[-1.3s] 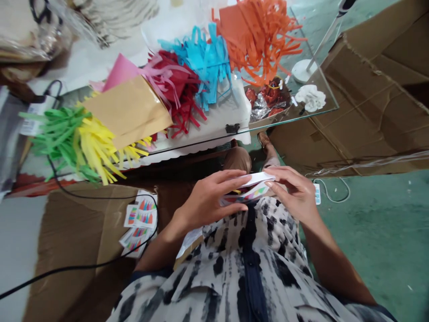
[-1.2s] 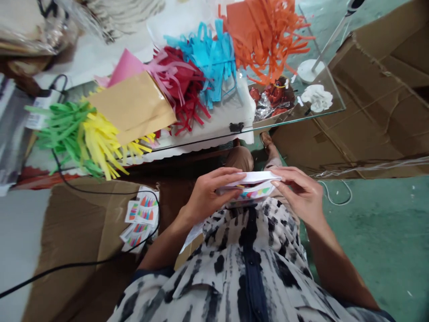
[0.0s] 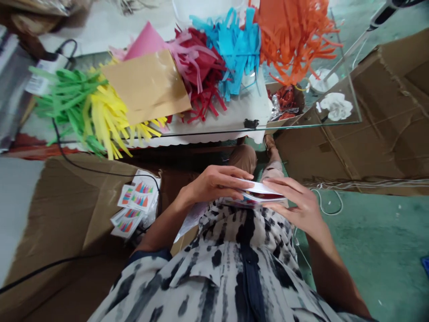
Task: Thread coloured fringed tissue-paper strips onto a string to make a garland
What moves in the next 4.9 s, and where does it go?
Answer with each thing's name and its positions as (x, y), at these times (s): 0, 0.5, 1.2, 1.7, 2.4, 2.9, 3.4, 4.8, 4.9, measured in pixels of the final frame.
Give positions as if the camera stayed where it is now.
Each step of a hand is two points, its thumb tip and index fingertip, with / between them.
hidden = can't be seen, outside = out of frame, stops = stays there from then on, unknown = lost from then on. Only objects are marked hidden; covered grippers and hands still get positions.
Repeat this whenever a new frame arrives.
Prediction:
clear packet with printed garland card: (256, 194) (256, 191) (257, 147) (263, 99) (237, 67) (237, 67) (237, 67) (256, 48) (259, 51)
tan paper envelope: (147, 87) (147, 87) (147, 87) (157, 93) (170, 54) (219, 77) (214, 106) (169, 83) (169, 83)
left hand: (242, 198)/(255, 187) (257, 197)/(264, 175) (266, 97)/(273, 90) (156, 47)/(160, 37) outside outside (222, 21)/(240, 39) outside outside
right hand: (267, 204)/(265, 183) (274, 192)/(268, 179) (287, 110)/(279, 91) (264, 19)/(264, 32) outside (250, 18)/(248, 23) (260, 31)/(249, 19) (278, 66)/outside (286, 63)/outside

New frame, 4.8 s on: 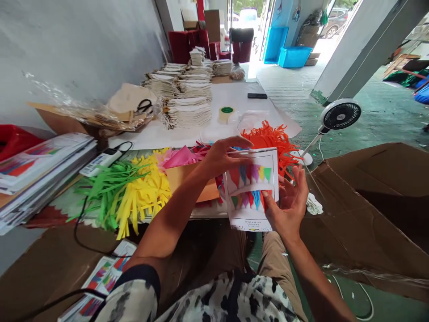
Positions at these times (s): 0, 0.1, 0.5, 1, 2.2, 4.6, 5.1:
clear packet with printed garland card: (251, 188) (253, 195) (260, 258) (275, 306) (284, 310) hidden hidden
tan paper envelope: (190, 182) (190, 182) (190, 182) (190, 182) (190, 182) (191, 186) (189, 163)
left hand: (253, 163)/(252, 148) (254, 168)/(255, 158) (267, 226)/(274, 215) (281, 295)/(288, 280) (295, 293)/(303, 290) (207, 188)/(212, 180) (166, 153)/(167, 152)
right hand: (265, 193)/(303, 170) (269, 197)/(311, 173) (285, 227)/(334, 200) (294, 295)/(324, 265) (301, 299)/(301, 295) unknown

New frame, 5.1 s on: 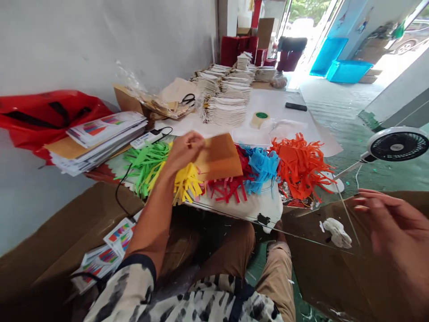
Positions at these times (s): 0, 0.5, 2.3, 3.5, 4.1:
tan paper envelope: (218, 157) (204, 126) (212, 135) stops
orange fringed tissue strip: hidden hidden (413, 161) (281, 206) (279, 213)
left hand: (202, 142)/(203, 142) (195, 120)/(191, 119) (306, 143)/(314, 143) (277, 191)/(279, 183) (272, 227)/(282, 220)
right hand: (356, 205)/(352, 205) (317, 205)/(317, 209) (427, 166)/(422, 155) (300, 203)/(305, 208) (286, 235)/(281, 216)

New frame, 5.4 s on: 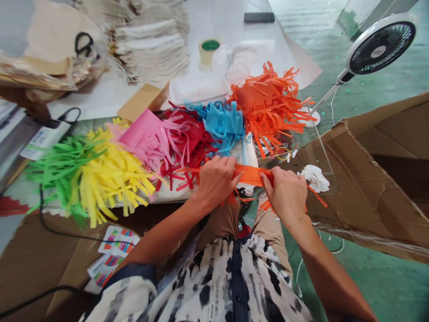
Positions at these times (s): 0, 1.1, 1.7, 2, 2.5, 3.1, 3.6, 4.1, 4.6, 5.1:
orange fringed tissue strip: (250, 176) (246, 178) (263, 191) (254, 189) (251, 185) (256, 186) (259, 187) (255, 185) (251, 183) (249, 183)
left hand: (238, 171)/(234, 164) (209, 168)/(205, 173) (250, 208)/(260, 194) (246, 198)/(248, 192) (236, 180)/(229, 182) (247, 189)/(250, 189) (245, 196)/(250, 196) (248, 188)/(244, 187) (238, 178)/(233, 180) (232, 181)/(235, 185)
right hand: (264, 174)/(271, 180) (264, 200)/(259, 186) (284, 208)/(282, 196) (266, 202)/(261, 195) (268, 189)/(271, 194) (270, 197)/(261, 190) (266, 200)/(264, 195) (266, 192)/(265, 190) (266, 186)/(271, 190) (271, 194)/(263, 188)

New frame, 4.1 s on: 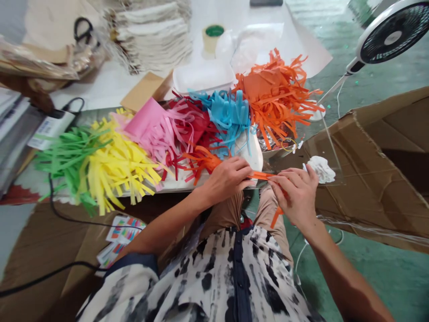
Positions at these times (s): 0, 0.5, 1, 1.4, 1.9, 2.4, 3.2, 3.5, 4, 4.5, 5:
orange fringed tissue strip: (260, 175) (256, 173) (254, 173) (262, 175) (259, 173) (259, 172) (257, 189) (251, 218) (249, 214) (222, 178) (207, 157)
left hand: (253, 178)/(249, 177) (243, 168)/(238, 170) (237, 171)/(240, 175) (254, 175)/(254, 176) (250, 169)/(245, 171) (244, 168)/(249, 166) (254, 193)/(256, 193) (260, 211)/(262, 206) (266, 201)/(259, 201) (231, 141)/(231, 137) (205, 120)/(210, 122)
right hand: (271, 182)/(270, 180) (271, 176)/(276, 180) (276, 184)/(267, 179) (270, 180)/(269, 179) (269, 174)/(271, 176) (276, 173)/(279, 173) (267, 194)/(257, 189) (274, 200)/(267, 194) (267, 193)/(262, 191) (227, 89)/(224, 93) (211, 88)/(211, 86)

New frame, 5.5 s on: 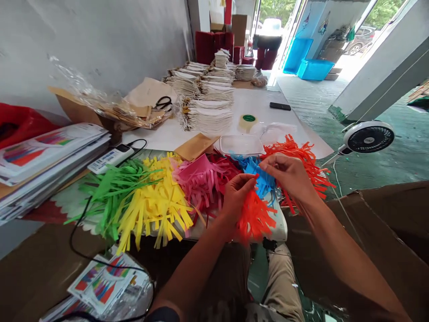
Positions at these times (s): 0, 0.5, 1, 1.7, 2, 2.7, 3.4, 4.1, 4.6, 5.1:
orange fringed tissue strip: (254, 213) (266, 228) (273, 238) (291, 235) (296, 240) hidden hidden hidden hidden hidden
orange fringed tissue strip: hidden hidden hidden hidden hidden hidden hidden (298, 158) (303, 153) outside
thin pale string: (269, 159) (299, 185) (300, 204) hidden hidden hidden (296, 157) (309, 147) hidden hidden
left hand: (258, 181)/(255, 179) (271, 202)/(268, 201) (283, 214)/(277, 212) (297, 232)/(295, 242) (300, 230)/(297, 241) (289, 175)/(289, 174) (286, 150)/(279, 156) (281, 155)/(284, 154) (276, 160)/(280, 153) (274, 158)/(280, 149)
right hand: (259, 162)/(259, 165) (277, 198)/(277, 199) (285, 213)/(287, 215) (309, 226)/(310, 234) (312, 233)/(307, 240) (333, 190)/(326, 184) (304, 171)/(297, 165) (298, 152)/(292, 152) (306, 142)/(301, 144) outside

